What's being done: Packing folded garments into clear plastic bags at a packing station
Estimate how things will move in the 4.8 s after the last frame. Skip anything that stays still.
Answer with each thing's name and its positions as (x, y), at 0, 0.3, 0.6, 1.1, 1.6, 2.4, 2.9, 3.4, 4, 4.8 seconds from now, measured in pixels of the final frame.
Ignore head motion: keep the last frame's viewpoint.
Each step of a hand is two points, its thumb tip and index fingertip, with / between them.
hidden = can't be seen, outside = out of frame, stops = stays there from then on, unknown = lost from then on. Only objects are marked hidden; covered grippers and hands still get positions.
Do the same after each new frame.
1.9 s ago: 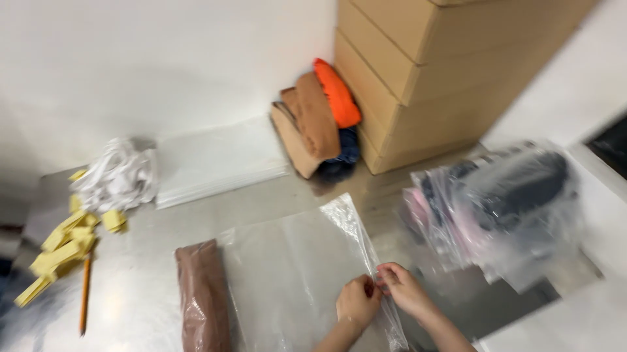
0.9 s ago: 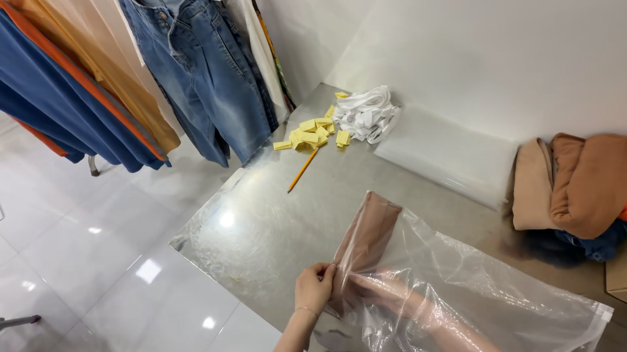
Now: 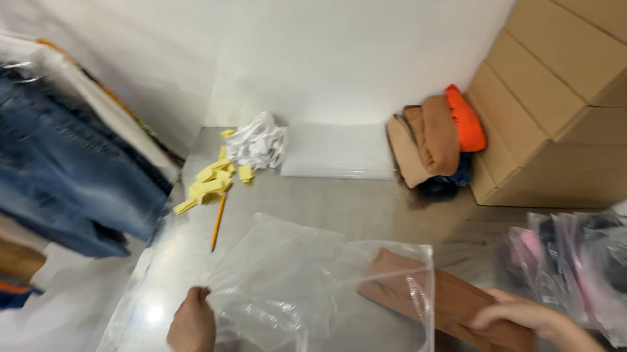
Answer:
rolled brown garment: (446, 301) (533, 315) (568, 235) (470, 108) (465, 112) (473, 112) stops
clear plastic zip bag: (318, 293) (347, 268) (347, 268) (347, 268) (347, 268) (366, 268) (367, 272) (362, 275) (362, 275) (357, 263)
left hand: (199, 299)/(208, 294) (245, 272)/(236, 255) (354, 252)/(341, 228) (359, 248)/(347, 226) (360, 248)/(347, 224) (275, 317)/(270, 316) outside/(258, 341) (354, 311)/(349, 285) (346, 246)/(336, 225) (315, 223)/(309, 206)
right hand: (474, 322)/(464, 303) (569, 339)/(557, 316) (574, 246)/(568, 230) (468, 117)/(495, 108) (457, 122)/(458, 109) (443, 304)/(460, 284) (452, 300)/(463, 283) (382, 302)/(384, 277) (381, 239)/(383, 220) (426, 214)/(434, 219)

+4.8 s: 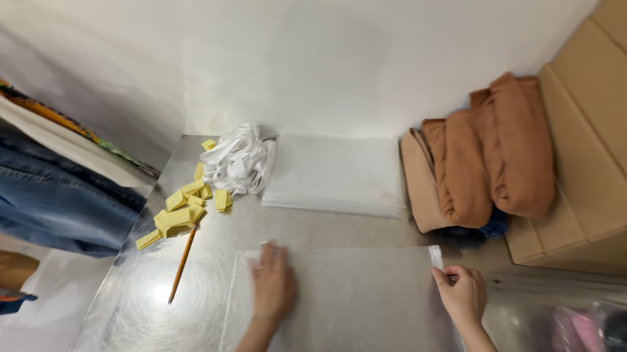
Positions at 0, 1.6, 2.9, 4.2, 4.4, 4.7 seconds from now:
clear plastic zip bag: (348, 305) (346, 319) outside outside stops
left hand: (290, 271)/(286, 249) outside/(317, 330) outside outside outside outside/(314, 339)
right hand: (433, 269)/(445, 275) outside outside outside outside outside

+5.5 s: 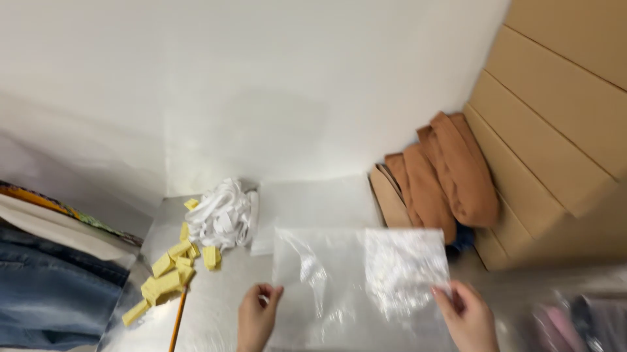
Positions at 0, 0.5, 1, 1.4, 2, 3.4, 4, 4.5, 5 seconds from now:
clear plastic zip bag: (360, 288) (315, 211) stops
left hand: (280, 289)/(276, 296) (264, 219)/(251, 211) (297, 245)/(294, 240) (354, 282)/(355, 276) outside outside outside outside outside
right hand: (434, 291)/(444, 300) (364, 201)/(373, 199) (374, 225)/(376, 218) (457, 270)/(449, 265) outside outside outside outside outside

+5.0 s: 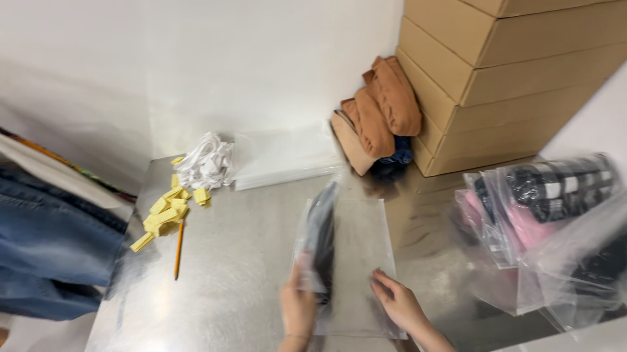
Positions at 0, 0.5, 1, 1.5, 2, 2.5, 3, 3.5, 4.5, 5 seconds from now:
rolled black garment: (319, 244) (269, 268) (269, 268) (269, 268) (264, 269) (335, 261) (473, 254) (373, 147) (375, 115) (375, 103)
clear plastic zip bag: (345, 264) (302, 274) (298, 282) (299, 281) (307, 271) (309, 273) (296, 267) stops
left hand: (302, 279)/(307, 257) (198, 350)/(185, 351) (382, 284)/(372, 286) (380, 291)/(374, 281) (240, 280)/(239, 276) (266, 298)/(244, 282) (310, 270)/(295, 255) (382, 142)/(361, 143) (379, 100)/(356, 105) (385, 135)/(363, 133)
right hand: (373, 285)/(372, 272) (392, 296)/(402, 284) (387, 311)/(395, 311) (358, 274)/(359, 272) (247, 280)/(259, 272) (343, 284)/(337, 274) (485, 270)/(477, 260) (395, 152)/(387, 156) (393, 100)/(396, 86) (417, 156)/(422, 145)

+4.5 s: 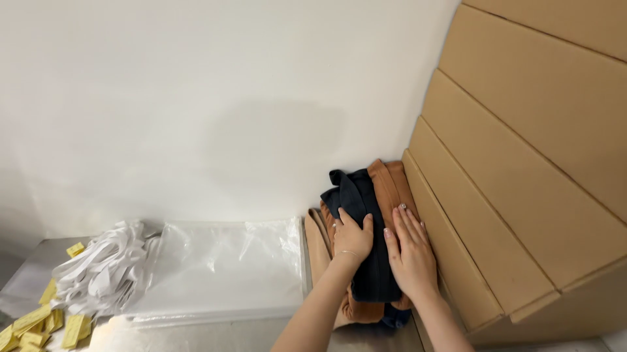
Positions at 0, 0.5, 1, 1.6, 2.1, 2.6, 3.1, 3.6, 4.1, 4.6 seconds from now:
left hand: (369, 215)/(338, 209) (361, 328)/(331, 290) outside outside outside outside outside outside outside outside
right hand: (386, 233)/(394, 209) outside/(425, 347) outside outside outside outside outside outside outside outside

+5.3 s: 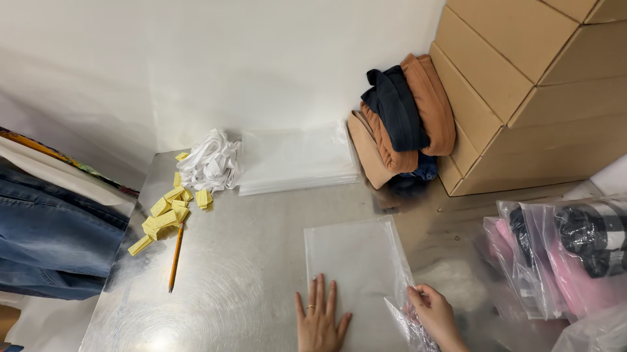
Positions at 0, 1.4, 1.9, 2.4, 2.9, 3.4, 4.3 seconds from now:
clear plastic zip bag: (361, 288) (353, 303) (353, 303) (352, 317) (370, 320) (376, 341) (379, 344)
left hand: (352, 313)/(333, 280) (356, 347)/(339, 310) outside/(336, 324) (319, 239)/(318, 231) (300, 274)/(291, 271) (299, 329)/(289, 319) (298, 320)/(295, 331)
right hand: (408, 290)/(410, 302) (336, 306)/(331, 277) (359, 244)/(363, 219) outside (463, 313)/(464, 314) (450, 326)/(464, 333) (457, 337)/outside

